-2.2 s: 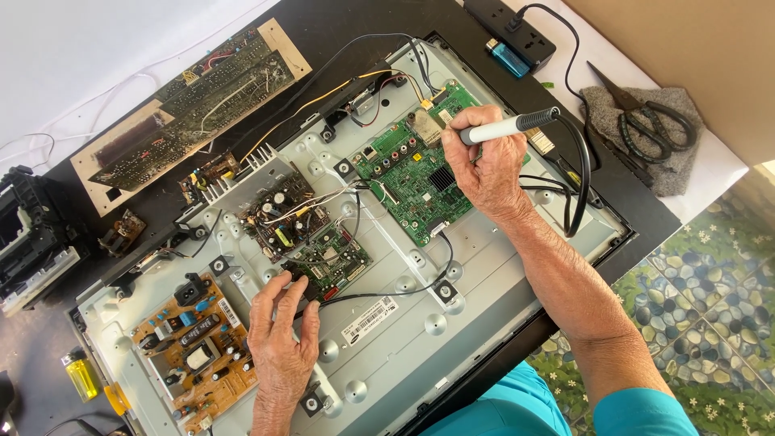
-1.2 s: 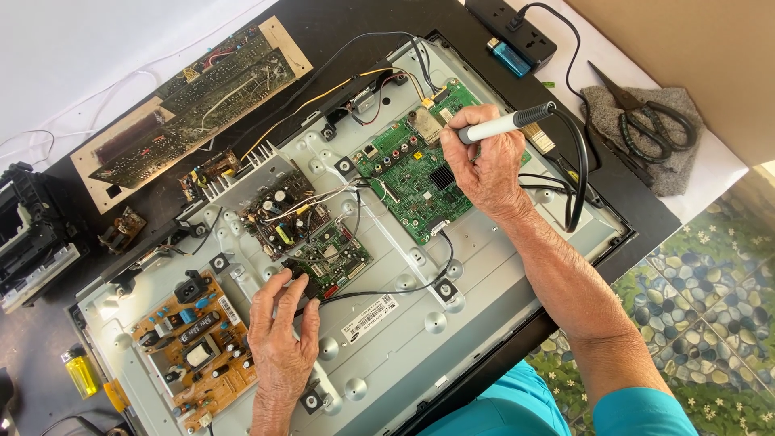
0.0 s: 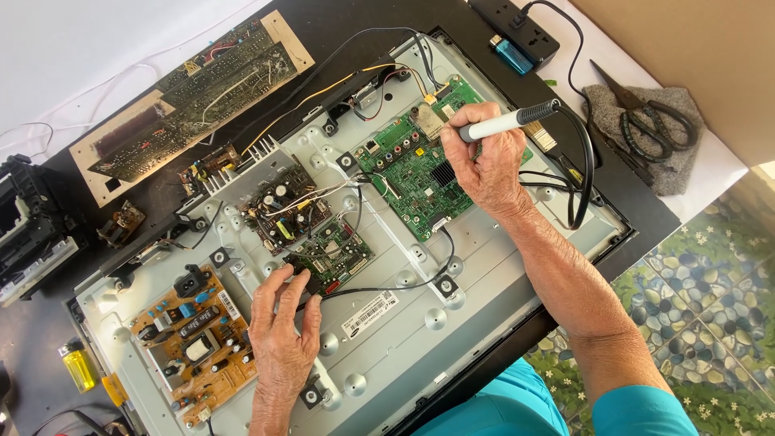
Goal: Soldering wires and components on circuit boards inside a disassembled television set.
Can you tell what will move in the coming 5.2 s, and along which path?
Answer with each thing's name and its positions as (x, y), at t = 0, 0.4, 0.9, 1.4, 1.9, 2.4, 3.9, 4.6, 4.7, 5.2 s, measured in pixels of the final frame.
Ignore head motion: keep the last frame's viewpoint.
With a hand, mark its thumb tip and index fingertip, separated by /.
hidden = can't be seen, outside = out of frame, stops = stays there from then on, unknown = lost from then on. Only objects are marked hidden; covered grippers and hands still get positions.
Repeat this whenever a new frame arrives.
white and grey soldering iron: (490, 126) (491, 127) (490, 127) (491, 127) (490, 128) (491, 127) (488, 130) (483, 143) (480, 144) (474, 164)
right hand: (447, 127)/(456, 131) (449, 126)/(456, 131) (450, 125)/(459, 130) (450, 125)/(458, 131) (450, 125)/(457, 130) (449, 125)/(457, 132) (444, 127)/(455, 131) (441, 137)/(447, 141) (438, 139)/(444, 140) (428, 162)/(434, 161)

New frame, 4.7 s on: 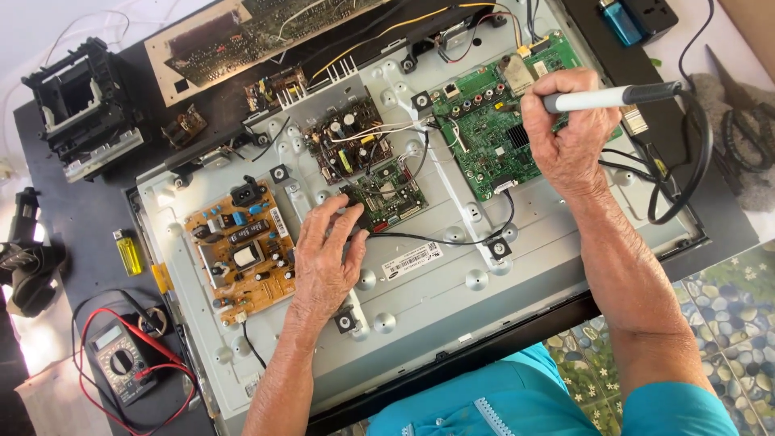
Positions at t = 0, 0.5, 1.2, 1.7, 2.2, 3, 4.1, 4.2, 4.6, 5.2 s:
white and grey soldering iron: (579, 101) (570, 119) (567, 120) (558, 121) (562, 122) (572, 115) (499, 81) (499, 83) (578, 51) (479, 123)
bunch of white and dark grey wires: (380, 130) (380, 130) (380, 130) (380, 130) (380, 130) (380, 130) (394, 137) (395, 136) (395, 124) (381, 120)
left hand: (363, 228)/(359, 207) (361, 232)/(357, 210) (365, 233)/(359, 207) (366, 229)/(364, 207) (366, 225)/(354, 191) (364, 193)/(365, 194) (412, 176)/(416, 151) (413, 176)/(417, 151) (412, 159)/(410, 160) (409, 148)/(407, 157)
right hand: (532, 88)/(539, 90) (518, 109)/(524, 109) (516, 114)/(521, 112) (498, 122)/(510, 115) (504, 121)/(514, 116) (514, 112)/(522, 108) (464, 96)/(461, 108) (464, 100)/(460, 108) (552, 43)/(540, 60) (439, 154)/(433, 144)

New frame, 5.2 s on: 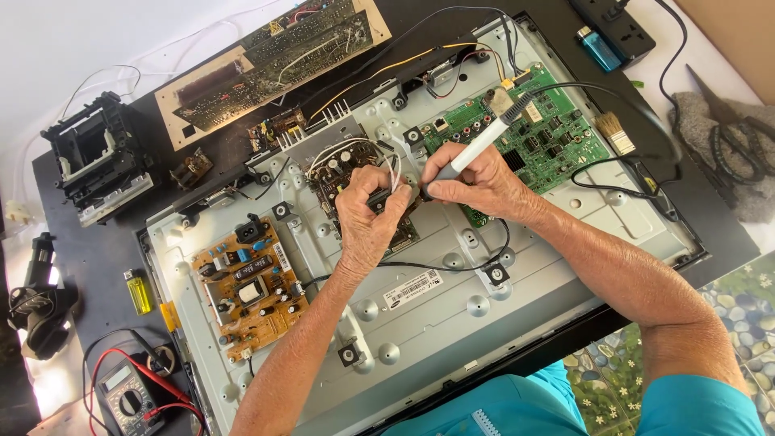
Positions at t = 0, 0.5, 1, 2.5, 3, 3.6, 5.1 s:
bunch of white and dark grey wires: (375, 155) (355, 210) (318, 198) (370, 127) (356, 116) (349, 115) (338, 139)
left hand: (402, 183)/(400, 191) (329, 197)/(336, 195) (310, 218)/(315, 221) (347, 86)/(351, 75) (347, 87)/(343, 95) (322, 85)/(342, 80) (331, 131)/(326, 115)
right hand: (431, 186)/(424, 178) (430, 177)/(430, 168) stops

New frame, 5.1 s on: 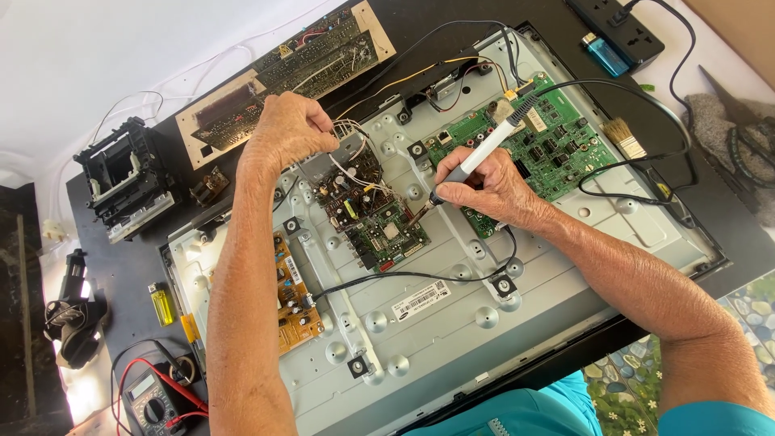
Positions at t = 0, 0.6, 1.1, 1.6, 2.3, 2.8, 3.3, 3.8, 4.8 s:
white and grey soldering iron: (477, 157) (476, 159) (478, 158) (475, 159) (487, 163) (516, 159) (522, 155) (510, 169) (426, 128)
left hand: (337, 148)/(333, 132) (375, 130)/(342, 142) (364, 104)/(352, 129) (359, 112)/(347, 141) (350, 188)/(353, 172) (374, 291)/(368, 272) (369, 280)/(365, 263) (368, 275)/(363, 265) (365, 274)/(361, 267)
right hand: (436, 189)/(437, 180) (437, 188)/(438, 179) (437, 189)/(437, 179) (435, 189)/(436, 180) (440, 186)/(444, 178) (459, 161)/(469, 146) (468, 158)/(477, 143) (458, 168)/(466, 154) (409, 107)/(442, 111)

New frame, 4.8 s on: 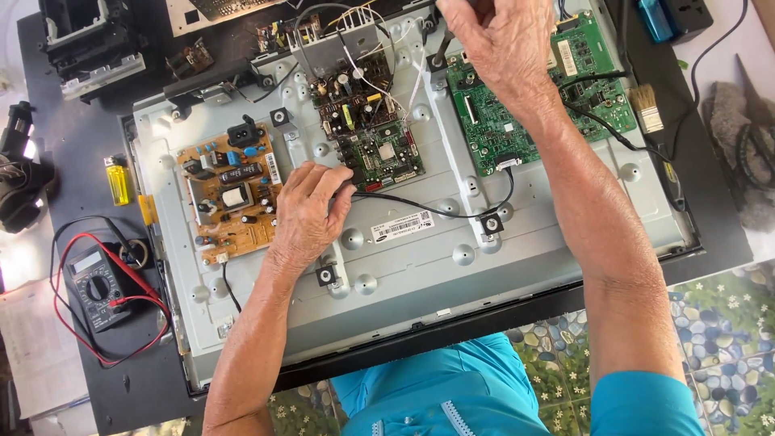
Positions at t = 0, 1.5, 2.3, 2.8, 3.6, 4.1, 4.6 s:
white and grey soldering iron: (455, 27) outside outside (610, 6) (584, 28) (579, 31) (580, 34)
right hand: outside/(478, 9) outside/(505, 3) outside (586, 6)/(565, 9) (520, 52)/(533, 39) (517, 53)/(528, 42) (519, 56)/(528, 45)

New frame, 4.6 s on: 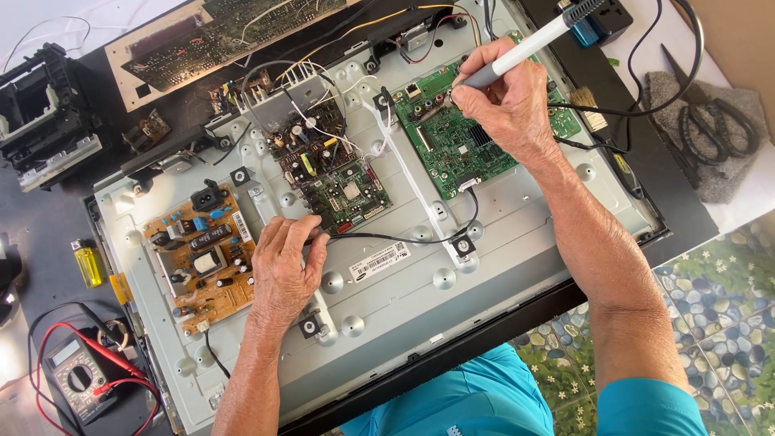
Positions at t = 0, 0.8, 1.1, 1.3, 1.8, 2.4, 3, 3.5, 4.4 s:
white and grey soldering iron: (507, 62) (528, 52) (529, 51) (524, 52) (547, 43) (546, 45) (549, 46) (543, 47) (627, 163)
right hand: (457, 88)/(463, 77) (477, 75)/(489, 64) (480, 73)/(491, 63) (475, 78)/(485, 67) (504, 66)/(511, 55) (502, 71)/(509, 61) (503, 70)/(511, 59) (505, 68)/(511, 63) (564, 153)/(578, 152)

